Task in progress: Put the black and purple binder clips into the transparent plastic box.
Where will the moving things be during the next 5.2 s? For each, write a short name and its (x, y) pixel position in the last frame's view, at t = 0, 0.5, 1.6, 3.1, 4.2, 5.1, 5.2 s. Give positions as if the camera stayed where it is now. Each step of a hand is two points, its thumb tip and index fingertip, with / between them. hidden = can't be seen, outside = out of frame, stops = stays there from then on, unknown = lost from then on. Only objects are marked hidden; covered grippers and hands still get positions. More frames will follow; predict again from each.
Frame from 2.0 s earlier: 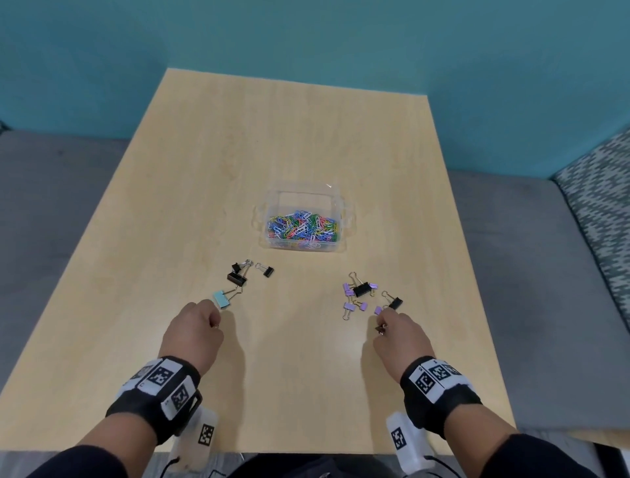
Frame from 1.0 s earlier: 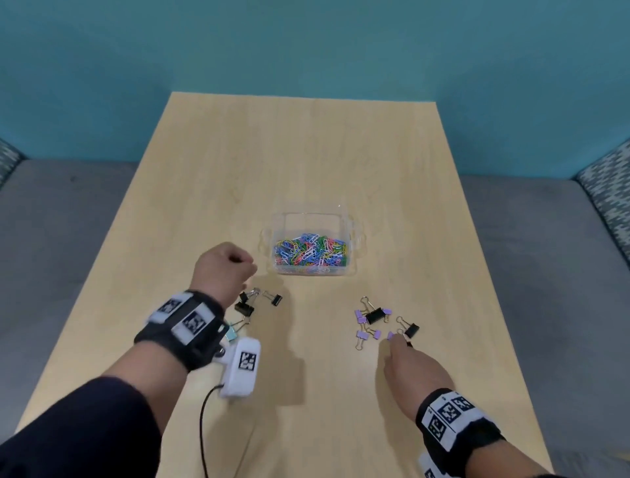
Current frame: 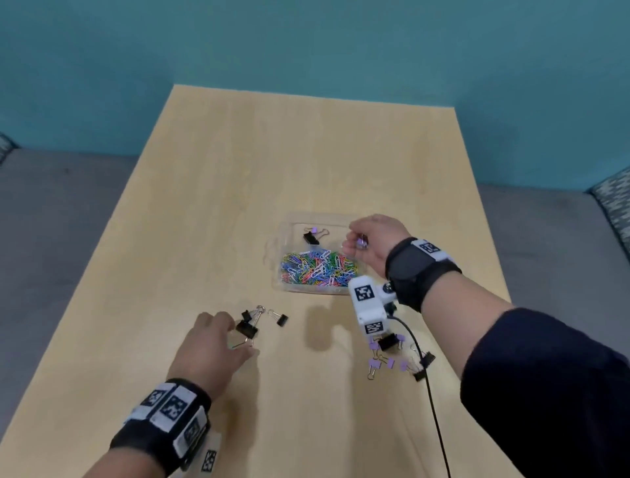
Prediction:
medium black binder clip: (427, 360) (427, 360) (457, 361) hidden hidden hidden hidden
left hand: (253, 348)/(234, 333) (255, 359)/(239, 352) (229, 353)/(233, 337) (314, 231)/(308, 213) (251, 334)/(248, 335) (289, 327)/(287, 312) (292, 325)/(285, 318)
right hand: (353, 229)/(354, 230) (406, 276)/(403, 271) (454, 375)/(450, 363) (334, 226)/(341, 216) (407, 363)/(410, 367) (401, 345)/(403, 340) (406, 343)/(407, 341)

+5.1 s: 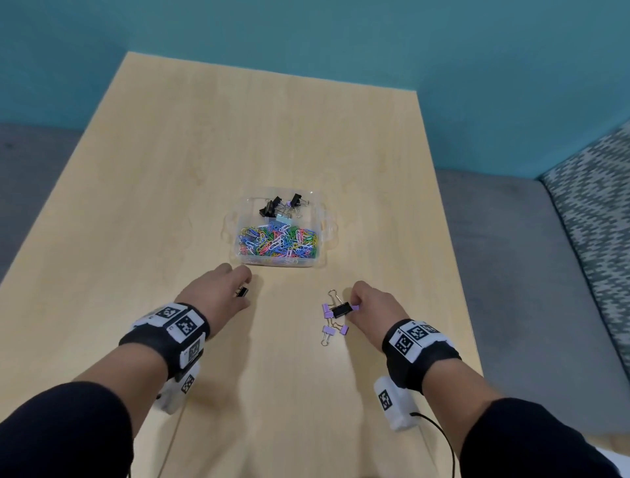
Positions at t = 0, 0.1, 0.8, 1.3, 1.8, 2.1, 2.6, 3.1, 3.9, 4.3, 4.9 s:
large black binder clip: (342, 309) (342, 309) (342, 309) (342, 309) (340, 305) (334, 304) (380, 324) (381, 324) (382, 324) (348, 251) (299, 210)
purple binder clip: (355, 307) (353, 297) (336, 226) hidden hidden hidden hidden hidden hidden hidden hidden
purple binder clip: (344, 330) (344, 330) (344, 330) (344, 330) (344, 330) (344, 330) (344, 330) (356, 322) (378, 309) (344, 243) hidden
left hand: (247, 298)/(245, 284) (249, 296)/(242, 289) (264, 201)/(250, 199) (270, 218)/(265, 219) (341, 329)/(330, 321) (326, 327)/(325, 321) (300, 342)/(309, 333) (290, 337)/(307, 333) (327, 312)/(328, 303) (314, 321)/(320, 306) (255, 282)/(264, 268)
right hand: (356, 312)/(357, 307) (360, 310)/(361, 308) (327, 216)/(329, 215) (339, 223)/(335, 219) (340, 306)/(342, 294) (347, 308)/(342, 294) (377, 314)/(365, 303) (344, 325)/(350, 325) (372, 297)/(369, 303) (336, 234)/(337, 235) (328, 290)/(320, 282)

